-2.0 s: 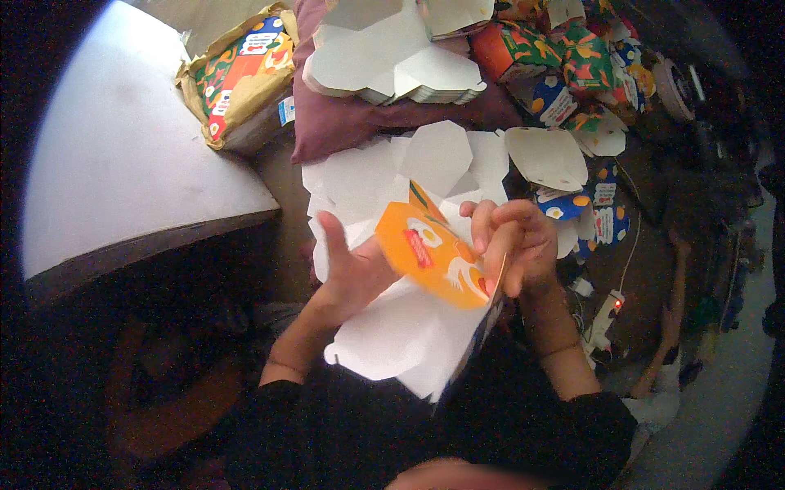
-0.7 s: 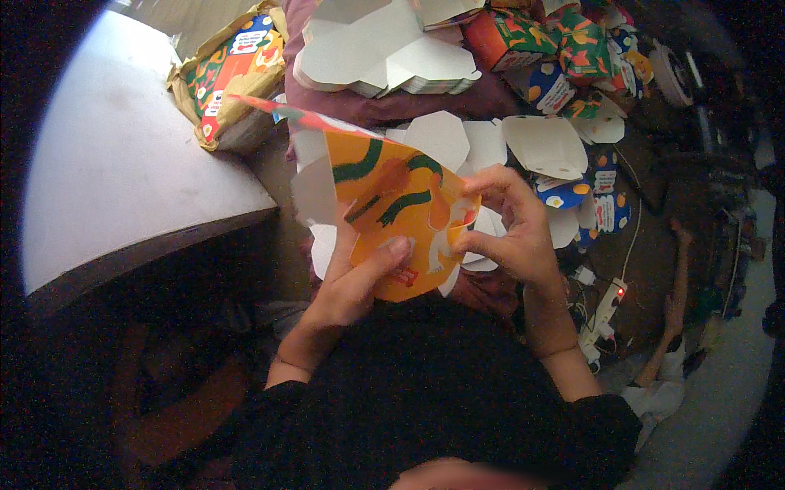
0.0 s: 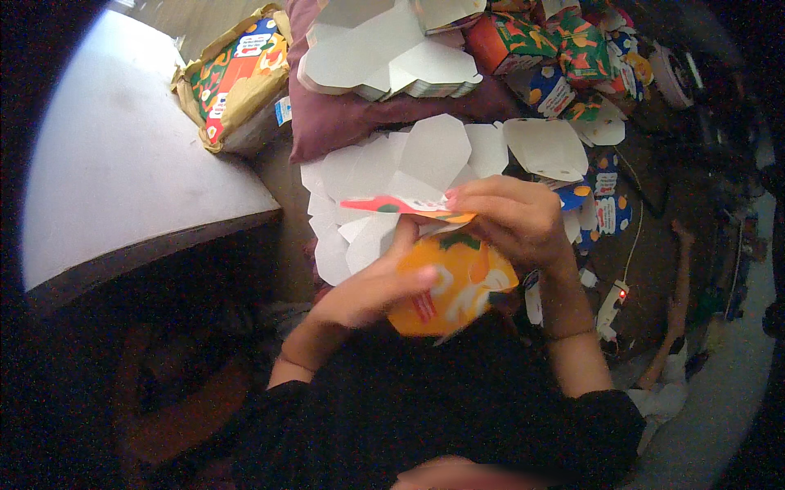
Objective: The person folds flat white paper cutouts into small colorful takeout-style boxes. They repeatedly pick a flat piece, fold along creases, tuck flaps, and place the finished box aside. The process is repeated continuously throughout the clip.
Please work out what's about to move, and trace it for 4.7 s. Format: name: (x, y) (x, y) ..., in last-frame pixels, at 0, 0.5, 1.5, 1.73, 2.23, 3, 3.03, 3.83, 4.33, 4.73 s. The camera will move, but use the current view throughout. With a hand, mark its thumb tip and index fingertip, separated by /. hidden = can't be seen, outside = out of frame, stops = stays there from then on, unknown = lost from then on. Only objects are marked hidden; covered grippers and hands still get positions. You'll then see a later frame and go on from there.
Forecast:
colorful paper takeout box: (444, 267) (441, 266) (401, 204) (409, 214) (427, 187) (453, 246) (455, 254) (448, 266) (461, 272) (454, 260)
left hand: (429, 272)/(443, 208) (431, 250)/(439, 218) (403, 212)/(444, 188) (337, 181)/(409, 158) (422, 227)/(439, 210) (437, 279)/(451, 230) (438, 283)/(452, 235) (440, 262)/(451, 238) (451, 280)/(464, 247) (458, 279)/(465, 229)
right hand: (466, 218)/(459, 195) (493, 237)/(473, 219) (484, 266)/(478, 215) (473, 259)/(475, 243) (469, 225)/(488, 221) (472, 254)/(472, 171) (472, 247)/(462, 186) (497, 246)/(482, 226) (507, 257)/(497, 240) (495, 247)/(481, 210)

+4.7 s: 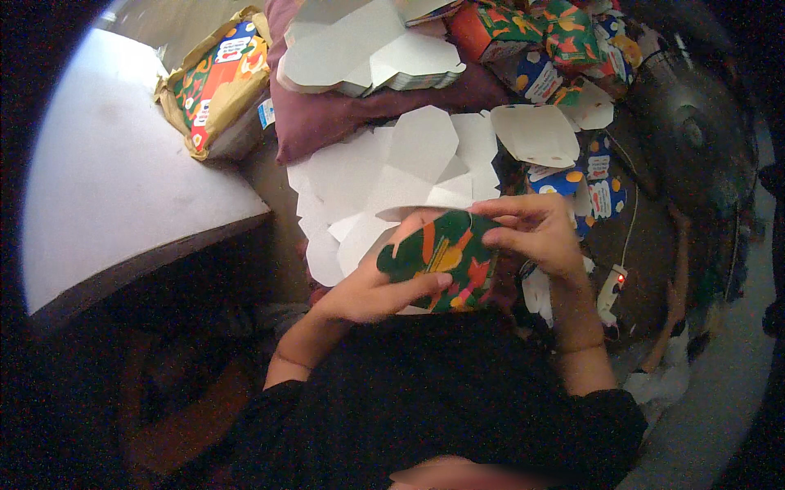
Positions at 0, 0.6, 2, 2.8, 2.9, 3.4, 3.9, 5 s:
colorful paper takeout box: (444, 257) (622, 136) (586, 82) stops
colorful paper takeout box: (395, 194) (395, 194) (406, 211) (384, 187) (380, 184) (423, 243) (417, 250) (415, 244)
left hand: (450, 276)/(454, 224) (384, 179)/(362, 149) (384, 208)/(352, 175) (414, 239)/(418, 209) (398, 232)/(391, 183) (430, 272)/(437, 216) (430, 278)/(451, 238) (434, 306)/(440, 197)
right hand: (486, 241)/(471, 203) (608, 190)/(661, 130) (487, 189)/(493, 177) (458, 233)/(473, 226) (459, 234)/(473, 226) (458, 249)/(466, 168) (482, 188)/(476, 165) (480, 230)/(475, 195)

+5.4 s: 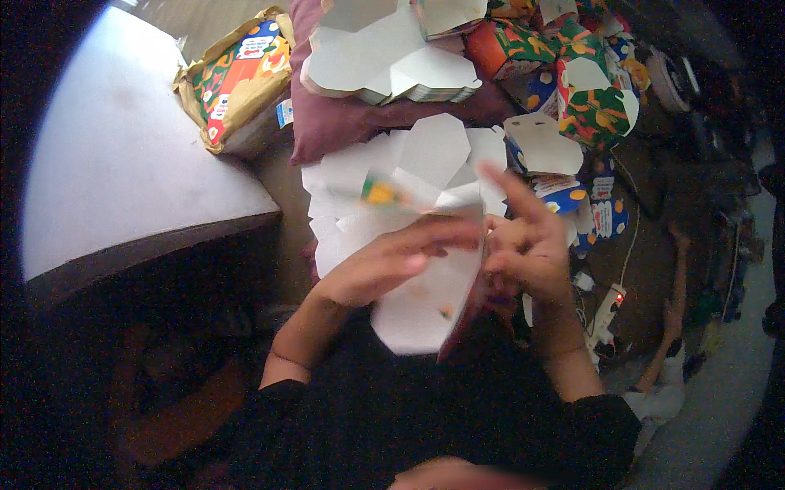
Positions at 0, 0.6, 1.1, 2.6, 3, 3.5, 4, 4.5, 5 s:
colorful paper takeout box: (435, 263) (406, 200) (426, 194) (449, 272) (439, 262) (640, 182) (609, 197) stops
colorful paper takeout box: (411, 165) (411, 165) (411, 165) (411, 165) (411, 165) (411, 165) (410, 204) (413, 206) (421, 196)
left hand: (394, 246)/(460, 206) (409, 245)/(418, 219) (423, 236)/(430, 218) (438, 255)/(449, 236) (452, 278)/(457, 242) (355, 190)/(326, 166) (359, 194)/(331, 171) (366, 208)/(349, 185) (427, 274)/(432, 229)
right hand: (492, 257)/(479, 196) (458, 232)/(469, 217) (472, 229)/(488, 226) (490, 250)/(471, 227) (472, 279)/(467, 212) (640, 259)/(703, 205) (465, 202)/(486, 179) (495, 221)/(475, 209) (495, 186)/(481, 174)

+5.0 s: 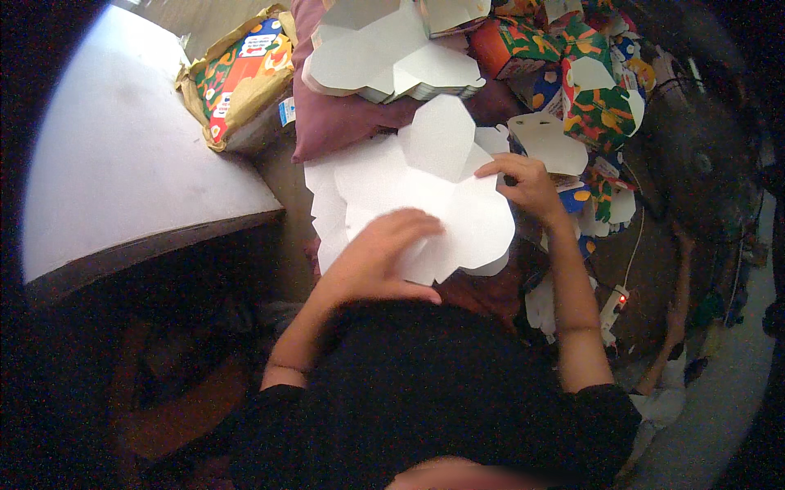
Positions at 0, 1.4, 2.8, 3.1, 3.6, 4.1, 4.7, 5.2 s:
colorful paper takeout box: (423, 196) (409, 215) (462, 245) (448, 246) (447, 252) (451, 245) (414, 207) (423, 177)
left hand: (428, 274)/(434, 229) (402, 263)/(417, 234) (410, 284)/(458, 202) (454, 269)/(467, 246) (459, 279)/(464, 223) (431, 291)/(484, 231) (343, 197)/(390, 165) (434, 229)/(444, 217)
right hand: (498, 186)/(484, 173) (468, 271)/(478, 238) (498, 200)/(494, 183) (497, 208)/(482, 190) (493, 234)/(485, 181) (524, 290)/(524, 182) (471, 280)/(480, 250) (463, 228)/(485, 219)

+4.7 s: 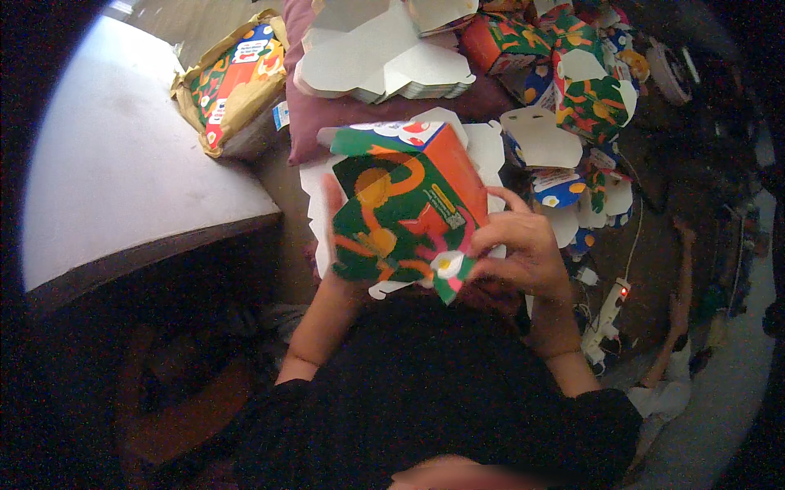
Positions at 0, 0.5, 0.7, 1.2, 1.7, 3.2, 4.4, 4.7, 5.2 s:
colorful paper takeout box: (407, 206) (415, 176) (415, 174) (430, 195) (431, 230) (503, 282) (626, 266) stops
colorful paper takeout box: (392, 284) (392, 284) (392, 284) (392, 284) (392, 284) (392, 284) (412, 197) (427, 192) (387, 198)
left hand: (337, 198)/(383, 165) (427, 226)/(437, 214) (420, 216)/(432, 203) (427, 248)/(438, 224) (385, 241)/(421, 206) (461, 313)/(482, 251) (350, 176)/(334, 152) (361, 168)/(344, 140) (329, 225)/(398, 183)
right hand: (466, 276)/(474, 246) (457, 225)/(479, 215) (461, 216)/(478, 210) (458, 266)/(470, 138) (481, 200)/(470, 178) (526, 310)/(509, 205) (517, 220)/(499, 205) (520, 205)/(513, 198) (471, 278)/(464, 249)

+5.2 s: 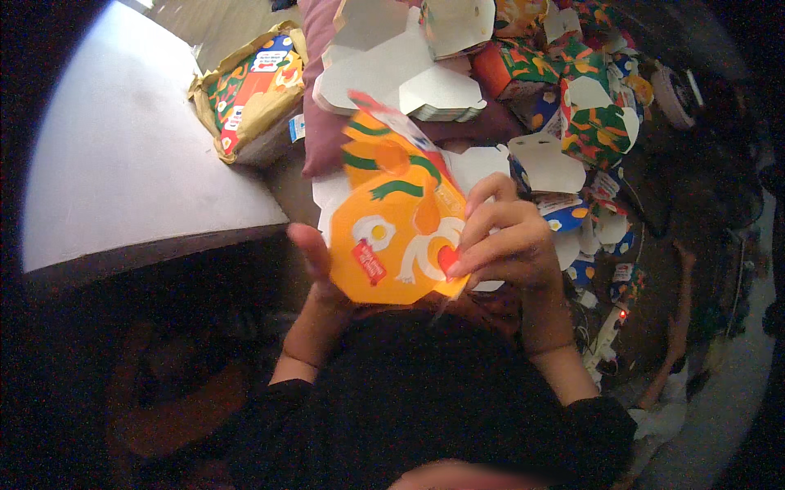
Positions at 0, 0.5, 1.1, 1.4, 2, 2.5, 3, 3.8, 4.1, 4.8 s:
colorful paper takeout box: (399, 214) (416, 199) (444, 263) (450, 232) (438, 264) (438, 253) (395, 243) (417, 224) (422, 247) (436, 266)
left hand: (345, 236)/(410, 201) (420, 257)/(420, 226) (437, 272)/(445, 237) (431, 255)/(428, 204) (422, 247)/(432, 211) (422, 271)/(442, 205) (381, 229)/(412, 194) (413, 250)/(411, 222) (422, 276)/(426, 226) (429, 265)/(437, 239)
right hand: (475, 293)/(470, 266) (472, 246)/(481, 237) (470, 223)/(458, 192) (480, 190)/(472, 160) (482, 231)/(465, 204) (487, 234)/(478, 191) (459, 293)/(450, 264) (457, 272)/(470, 230) (455, 307)/(466, 175) (482, 236)/(467, 217)

